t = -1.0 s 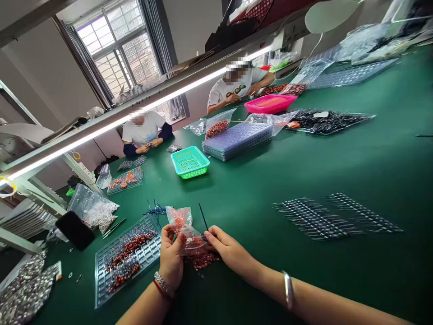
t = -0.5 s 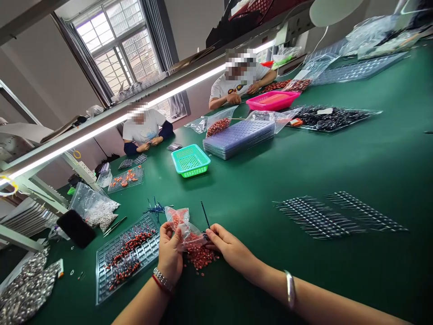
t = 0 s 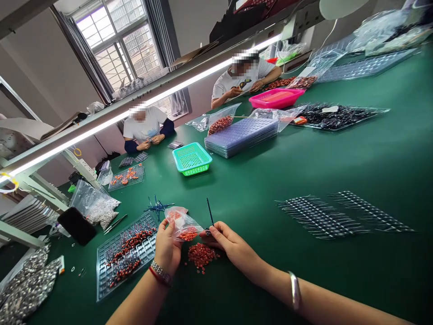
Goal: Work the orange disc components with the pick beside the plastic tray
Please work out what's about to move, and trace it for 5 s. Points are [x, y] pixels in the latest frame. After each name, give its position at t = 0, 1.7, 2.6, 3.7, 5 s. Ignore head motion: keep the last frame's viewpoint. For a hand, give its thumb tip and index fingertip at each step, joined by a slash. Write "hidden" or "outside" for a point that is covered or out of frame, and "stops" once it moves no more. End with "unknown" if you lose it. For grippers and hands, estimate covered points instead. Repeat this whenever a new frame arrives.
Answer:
small clear bag of orange discs: [183, 225] [161, 162] [163, 170] stops
thin dark pick: [210, 212] [210, 183] [204, 271] [225, 251] [228, 262]
left hand: [169, 216]/[173, 214] [158, 152]/[160, 153] [213, 319]/[207, 267] [227, 324]/[219, 264] [240, 318]/[238, 285]
right hand: [208, 226]/[211, 236] [211, 189]/[216, 200] [215, 285]/[194, 262] [239, 266]/[239, 273] [241, 273]/[235, 278]

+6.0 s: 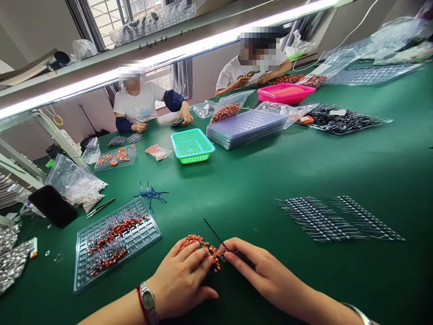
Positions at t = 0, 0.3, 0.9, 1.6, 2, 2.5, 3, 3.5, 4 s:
thin dark pick: [215, 235] [211, 234] [211, 219] [213, 216] [207, 226] [200, 228] [189, 240] [192, 243] [212, 227]
pile of orange discs: [201, 251] [201, 252] [201, 253] [208, 258] [207, 256] [205, 256] [199, 256] [199, 259] [200, 247]
left hand: [220, 301]/[215, 257] [216, 303]/[211, 260] [213, 303]/[209, 265] [210, 264]/[209, 243] [209, 277]/[206, 243] [202, 289]/[201, 249] [206, 311]/[203, 262] outside/[204, 268] [223, 314]/[221, 262]
right hand: [222, 252]/[222, 262] [218, 247]/[222, 261] [215, 236]/[216, 244] [222, 230]/[228, 241] [224, 232]/[228, 241] [216, 237]/[221, 247] [204, 248]/[209, 260] [205, 252]/[212, 263] [226, 238]/[233, 250]

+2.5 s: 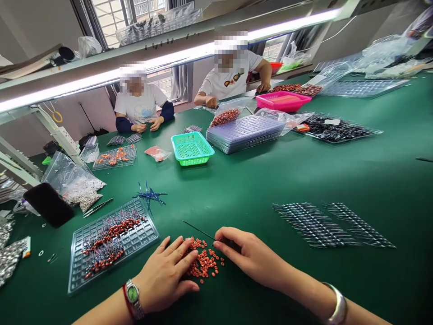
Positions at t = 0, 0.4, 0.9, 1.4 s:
thin dark pick: [200, 230] [188, 242] [191, 245] [211, 230]
pile of orange discs: [203, 259] [198, 259] [198, 262] [199, 249]
left hand: [200, 293]/[199, 252] [204, 315]/[202, 266] outside/[203, 271] [221, 319]/[220, 266]
right hand: [215, 240]/[219, 251] [203, 251]/[208, 263] [204, 255]/[211, 266] [225, 242]/[232, 254]

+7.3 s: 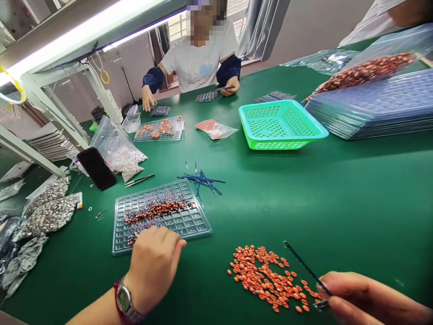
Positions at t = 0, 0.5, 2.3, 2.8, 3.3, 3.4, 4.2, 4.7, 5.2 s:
thin dark pick: hidden [309, 254] [305, 249] [308, 248] [307, 249] [308, 248] [301, 251] [301, 252] [299, 256]
left hand: [181, 242]/[179, 250] [172, 229]/[167, 237] unknown

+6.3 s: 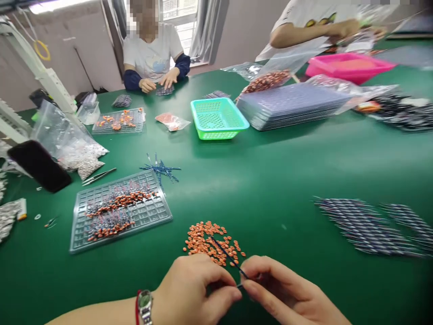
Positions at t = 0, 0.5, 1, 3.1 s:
thin dark pick: [227, 255] hidden hidden [229, 223]
left hand: [239, 297]/[237, 298] [211, 306]/[206, 305] [128, 226]/[125, 235] unknown

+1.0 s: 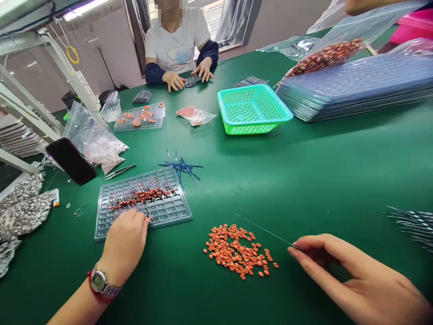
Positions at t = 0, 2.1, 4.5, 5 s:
thin dark pick: hidden [258, 227] [260, 232] [254, 236]

